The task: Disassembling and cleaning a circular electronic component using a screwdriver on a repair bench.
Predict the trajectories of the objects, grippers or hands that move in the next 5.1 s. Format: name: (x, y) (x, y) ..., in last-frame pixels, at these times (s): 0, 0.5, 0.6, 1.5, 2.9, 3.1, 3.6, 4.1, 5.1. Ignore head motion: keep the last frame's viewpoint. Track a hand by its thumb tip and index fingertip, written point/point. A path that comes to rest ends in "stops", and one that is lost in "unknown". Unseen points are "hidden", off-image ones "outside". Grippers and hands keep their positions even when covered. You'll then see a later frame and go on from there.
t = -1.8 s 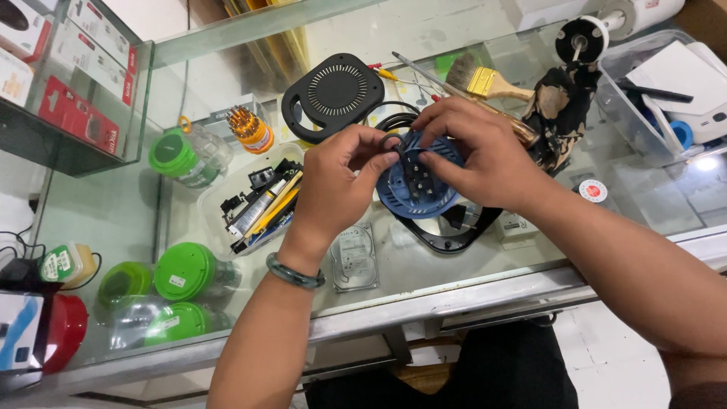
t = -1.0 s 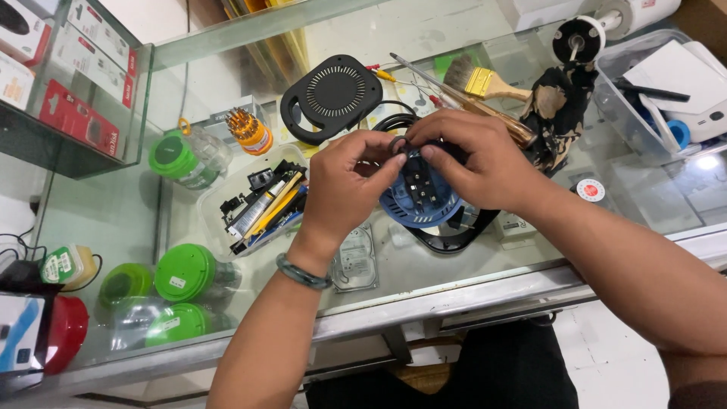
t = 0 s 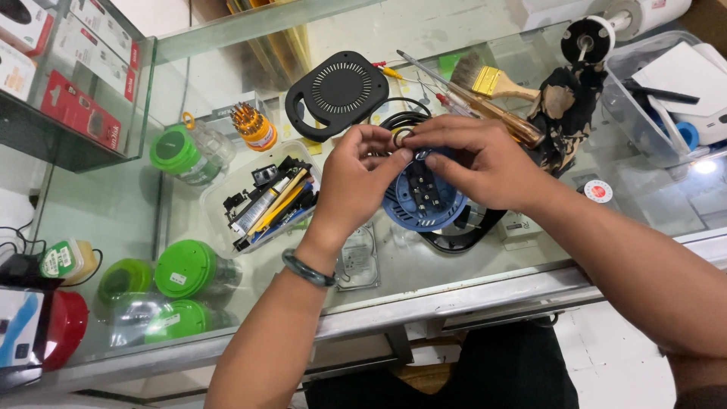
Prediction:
blue round cable reel with socket: (424, 189) (427, 187) (425, 189) (424, 187) (421, 170) (423, 181) (417, 180) (418, 200) (408, 167)
black power cord: (404, 120) (405, 119) (405, 119) (415, 122) (412, 122) (410, 122) (416, 125) (407, 132) (439, 122)
left hand: (404, 152)/(388, 135) (416, 159)/(409, 126) (415, 159)/(411, 130) (406, 150)/(403, 129) (386, 151)/(386, 132) (402, 155)/(401, 134) (392, 149)/(392, 134) (415, 157)/(405, 126) (386, 155)/(385, 138)
right hand: (427, 157)/(407, 143) (437, 150)/(426, 131) (439, 152)/(428, 116) (431, 144)/(427, 145) (439, 125)/(436, 127) (427, 142)/(423, 142) (448, 140)/(444, 141) (415, 153)/(409, 150) (477, 107)/(481, 96)

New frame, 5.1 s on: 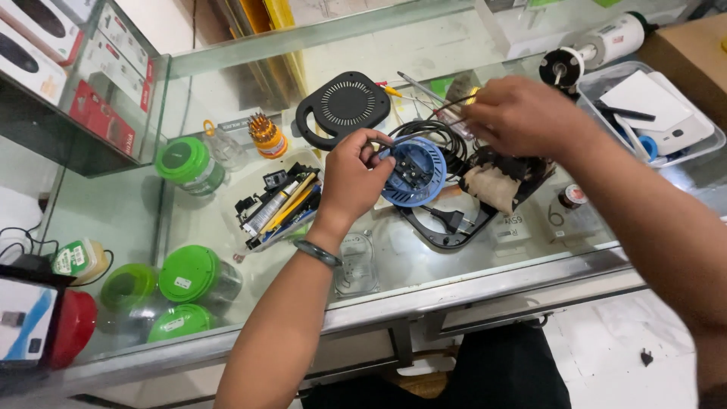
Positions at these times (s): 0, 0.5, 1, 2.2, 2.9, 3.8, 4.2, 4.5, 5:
blue round cable reel with socket: (411, 172) (398, 157) (395, 186) (418, 193) (430, 203) (432, 193) (434, 191) (436, 192) (427, 189)
black power cord: (438, 132) (443, 112) (473, 147) (508, 128) (507, 121) (510, 122) (507, 114) (508, 112) (453, 133)
left hand: (392, 160)/(391, 145) (369, 156)/(361, 146) (378, 176)/(378, 161) (399, 159)/(407, 147) (439, 237)/(429, 149) (434, 217)/(412, 138) (432, 214)/(422, 137) (430, 211)/(423, 146) (417, 168)/(413, 144)

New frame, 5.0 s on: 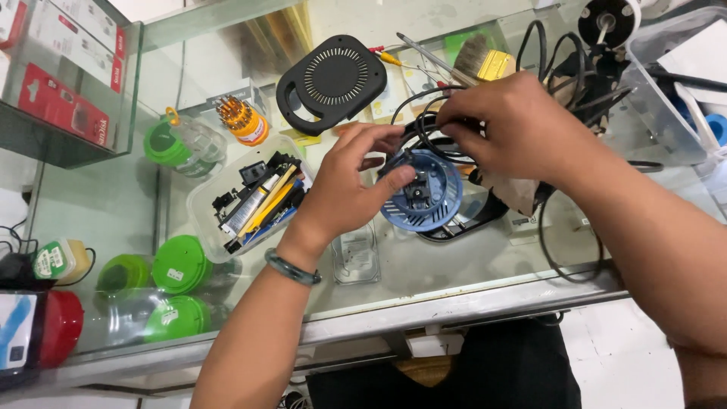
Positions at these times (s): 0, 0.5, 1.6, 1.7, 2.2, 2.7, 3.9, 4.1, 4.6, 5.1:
blue round cable reel with socket: (420, 191) (422, 191) (412, 196) (406, 189) (418, 200) (409, 199) (428, 188) stops
black power cord: (454, 119) (523, 103) (523, 106) (523, 95) (510, 114) (498, 116) (491, 113) (490, 114) (490, 111) (487, 107)
left hand: (408, 167)/(406, 133) (387, 171)/(393, 145) (385, 162)/(383, 134) (378, 156)/(376, 131) (387, 164)/(395, 136) (381, 166)/(390, 151) (387, 177)/(409, 159) (390, 180)/(408, 161) (390, 189)/(411, 160) (394, 184)/(408, 161)
right hand: (452, 127)/(444, 127) (427, 143)/(428, 145) (431, 156)/(416, 154) (441, 150)/(422, 148) (416, 155)/(404, 157) (418, 176)/(385, 169) (463, 176)/(456, 170) (460, 193)/(455, 168) (467, 173)/(445, 158) (455, 175)/(438, 153)

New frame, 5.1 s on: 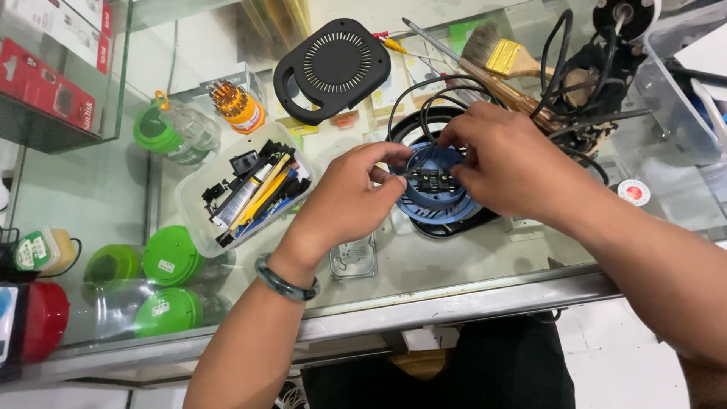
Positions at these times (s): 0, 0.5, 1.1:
blue round cable reel with socket: (435, 183) (420, 193) (423, 190)
left hand: (399, 179)/(414, 155) (400, 175)/(396, 173) (397, 168)/(402, 165)
right hand: (462, 170)/(445, 147) (454, 174)/(420, 155) (456, 176)/(423, 149)

